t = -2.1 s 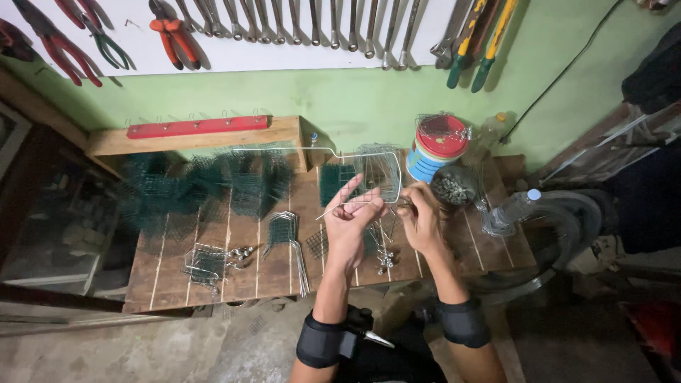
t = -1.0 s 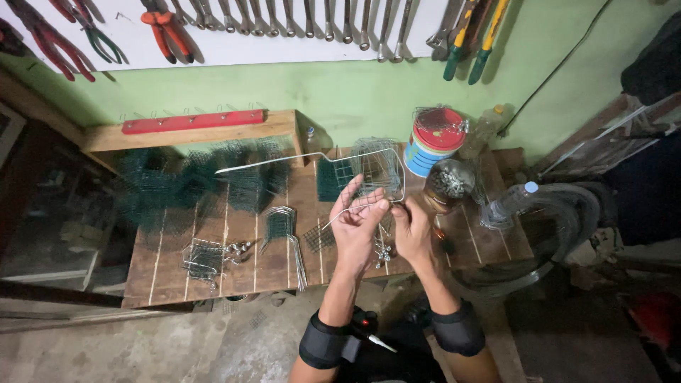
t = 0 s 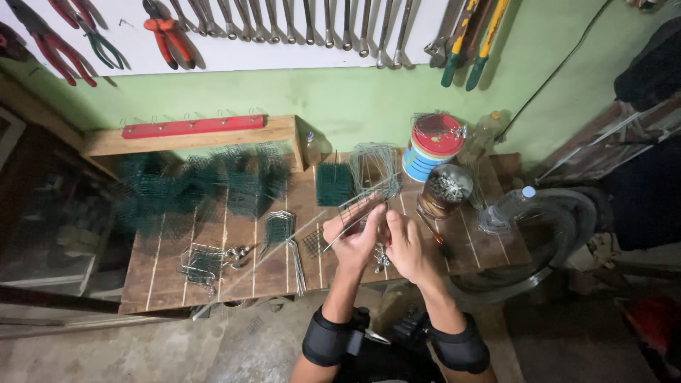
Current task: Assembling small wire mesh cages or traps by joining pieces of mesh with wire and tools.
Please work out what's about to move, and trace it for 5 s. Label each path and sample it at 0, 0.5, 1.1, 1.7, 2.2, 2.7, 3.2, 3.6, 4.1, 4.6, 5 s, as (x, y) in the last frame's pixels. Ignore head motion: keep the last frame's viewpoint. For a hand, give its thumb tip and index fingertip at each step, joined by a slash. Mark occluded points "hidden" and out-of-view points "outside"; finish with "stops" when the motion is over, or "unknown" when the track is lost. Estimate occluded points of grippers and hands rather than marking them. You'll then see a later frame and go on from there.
bent wire frame with mesh panel: (356, 204) (356, 211) (353, 185) (356, 186) (356, 183) (391, 178) (404, 178) (396, 179) stops
red-handled pliers: (386, 221) (383, 237) (419, 210) (416, 214) (414, 208) (426, 214) (440, 215) (432, 214) (430, 214) (415, 215) (413, 216)
left hand: (379, 207)/(373, 195) (366, 208)/(350, 192) (375, 207)/(364, 191) (376, 206)/(368, 196) (375, 204)/(369, 194) (377, 198)/(373, 183) (381, 203)/(371, 216) (381, 201)/(378, 187) (379, 200)/(375, 185) stops
right hand: (390, 219)/(388, 234) (387, 222)/(380, 239) (391, 209)/(390, 203) (388, 207)/(384, 205) (390, 204)/(384, 207) (408, 199)/(398, 202) (426, 197)/(415, 201) (416, 197)/(405, 201) (412, 199)/(402, 201) (390, 206)/(394, 194) (389, 208)/(395, 196)

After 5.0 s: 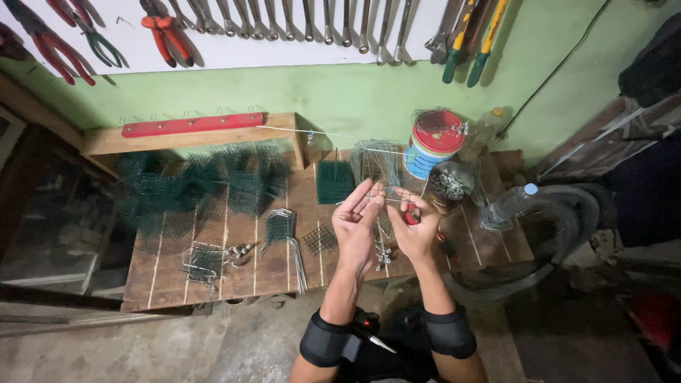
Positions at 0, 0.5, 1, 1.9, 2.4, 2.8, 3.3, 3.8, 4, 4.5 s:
bent wire frame with mesh panel: (396, 176) (402, 174) (402, 172) (392, 171) (382, 171) (379, 172) (378, 173) (376, 171) (376, 170) (380, 175)
red-handled pliers: (412, 214) (425, 208) (422, 207) (424, 201) (401, 216) (393, 212) (383, 221) stops
left hand: (378, 200)/(370, 180) (387, 202)/(383, 185) (383, 200)/(376, 183) (385, 203)/(382, 187) (373, 197)/(365, 181) (371, 199)/(361, 182) (374, 200)/(365, 184) (374, 199)/(366, 184) (374, 199)/(366, 185) (376, 200)/(372, 190)
right hand: (388, 205)/(394, 193) (398, 201)/(400, 197) (395, 201)/(394, 195) (396, 201)/(397, 200) (408, 204)/(394, 201) (389, 205)/(385, 204) (390, 208)/(371, 204) (387, 203)/(366, 206) (388, 203)/(366, 197) (390, 203)/(367, 210)

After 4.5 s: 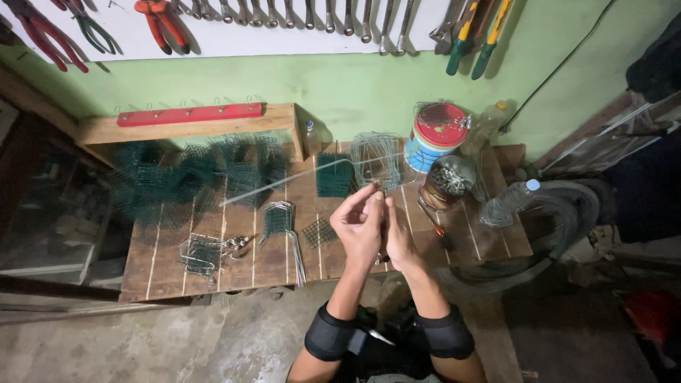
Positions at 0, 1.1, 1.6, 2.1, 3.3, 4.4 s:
bent wire frame with mesh panel: (383, 171) (399, 172) (405, 177) (408, 179) (376, 170) (380, 177)
red-handled pliers: (386, 218) (407, 198) (415, 203) (415, 203) (394, 211) (427, 204)
left hand: (379, 197)/(375, 186) (382, 200)/(376, 181) (390, 204)/(383, 182) (394, 205)/(388, 183) (374, 197)/(367, 183) (390, 205)/(387, 191)
right hand: (393, 200)/(369, 206) (392, 198)/(407, 184) (399, 200)/(417, 185) (399, 204)/(413, 189) (387, 209)/(389, 208) (399, 199)/(397, 202)

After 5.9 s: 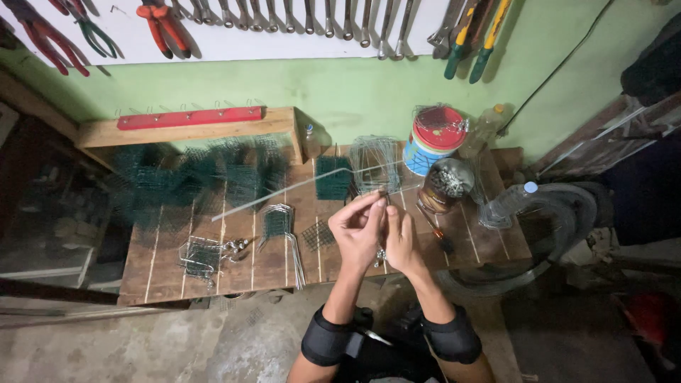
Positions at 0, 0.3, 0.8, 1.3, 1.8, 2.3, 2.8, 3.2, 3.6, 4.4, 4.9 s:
bent wire frame with mesh panel: (372, 181) (376, 193) (404, 179) (401, 185) (401, 178) (396, 173) (404, 169) (418, 165) (424, 165) (426, 165) (414, 179)
red-handled pliers: (389, 213) (390, 240) (405, 204) (407, 206) (405, 201) (402, 200) (434, 198) (451, 193) (456, 198) (456, 199) (450, 205)
left hand: (381, 204)/(379, 195) (381, 205)/(382, 198) (380, 203)/(380, 186) (380, 204)/(383, 194) (381, 202)/(384, 193) (381, 201)/(380, 189) (388, 197)/(386, 184) (396, 198)/(399, 177) (402, 201)/(401, 182) (400, 197)/(396, 178) (387, 197)/(384, 187)
right hand: (390, 207)/(377, 221) (397, 210)/(382, 229) (396, 208)/(406, 192) (397, 210)/(407, 189) (394, 202)/(410, 192) (392, 204)/(404, 191) (416, 191)/(408, 190) (432, 188)/(425, 193) (440, 191)/(433, 198) (439, 193)/(430, 199) (430, 199)/(426, 206)

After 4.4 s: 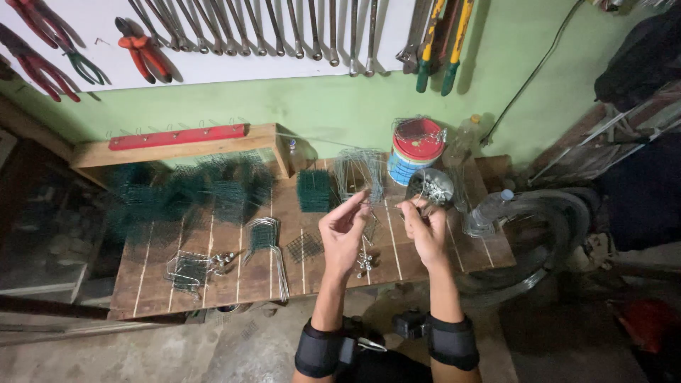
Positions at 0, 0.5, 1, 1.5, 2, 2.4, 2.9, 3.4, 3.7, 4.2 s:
bent wire frame with mesh panel: (392, 179) (383, 193) (399, 181) (396, 183) (391, 183) (397, 185) (396, 185) (385, 189) (393, 188) (384, 188)
red-handled pliers: (424, 211) (417, 217) (427, 214) (426, 215) (423, 216) (425, 215) (425, 214) (418, 220) (422, 218) (417, 226)
left hand: (366, 210)/(362, 192) (357, 211)/(355, 201) (377, 217)/(375, 196) (377, 216)/(370, 197) (372, 211)/(364, 198) (379, 213)/(378, 200) (390, 220)/(386, 196) (381, 215)/(375, 200) stops
right hand: (407, 205)/(400, 212) (398, 211)/(394, 218) (415, 207)/(407, 211) (412, 210)/(404, 215) (406, 210)/(402, 220) (411, 209)/(402, 214) (410, 208)/(402, 215) (398, 213)/(394, 220) (406, 212)/(400, 216) (392, 222)/(392, 213)

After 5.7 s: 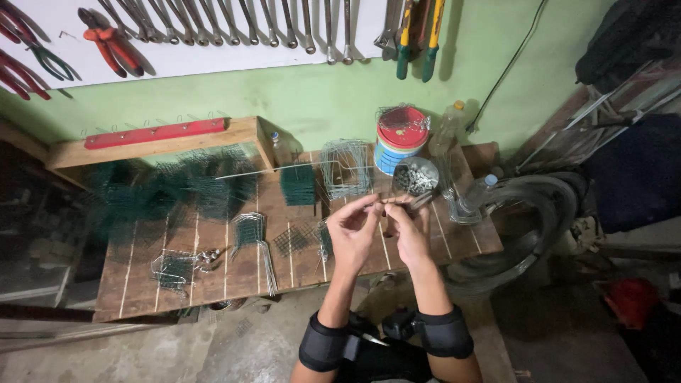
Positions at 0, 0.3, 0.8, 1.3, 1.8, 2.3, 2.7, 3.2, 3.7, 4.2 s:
bent wire frame with mesh panel: (372, 183) (371, 184) (363, 179) (367, 198) (365, 179) (371, 177) (381, 185) (388, 185) stops
red-handled pliers: (417, 203) (416, 203) (407, 212) (406, 214) (395, 207) (401, 203) (420, 189) (427, 189) stops
left hand: (378, 208)/(376, 196) (378, 208)/(376, 197) (366, 204)/(363, 192) (372, 214)/(377, 198) (369, 210)/(366, 190) (360, 204)/(353, 178) (365, 209)/(364, 181) (372, 208)/(372, 183) stops
right hand: (389, 207)/(389, 207) (389, 206)/(387, 204) (382, 207)/(384, 204) (386, 206)/(388, 206) (380, 205)/(382, 207) (389, 210)/(395, 196) (390, 215)/(399, 199) (396, 211)/(407, 196) stops

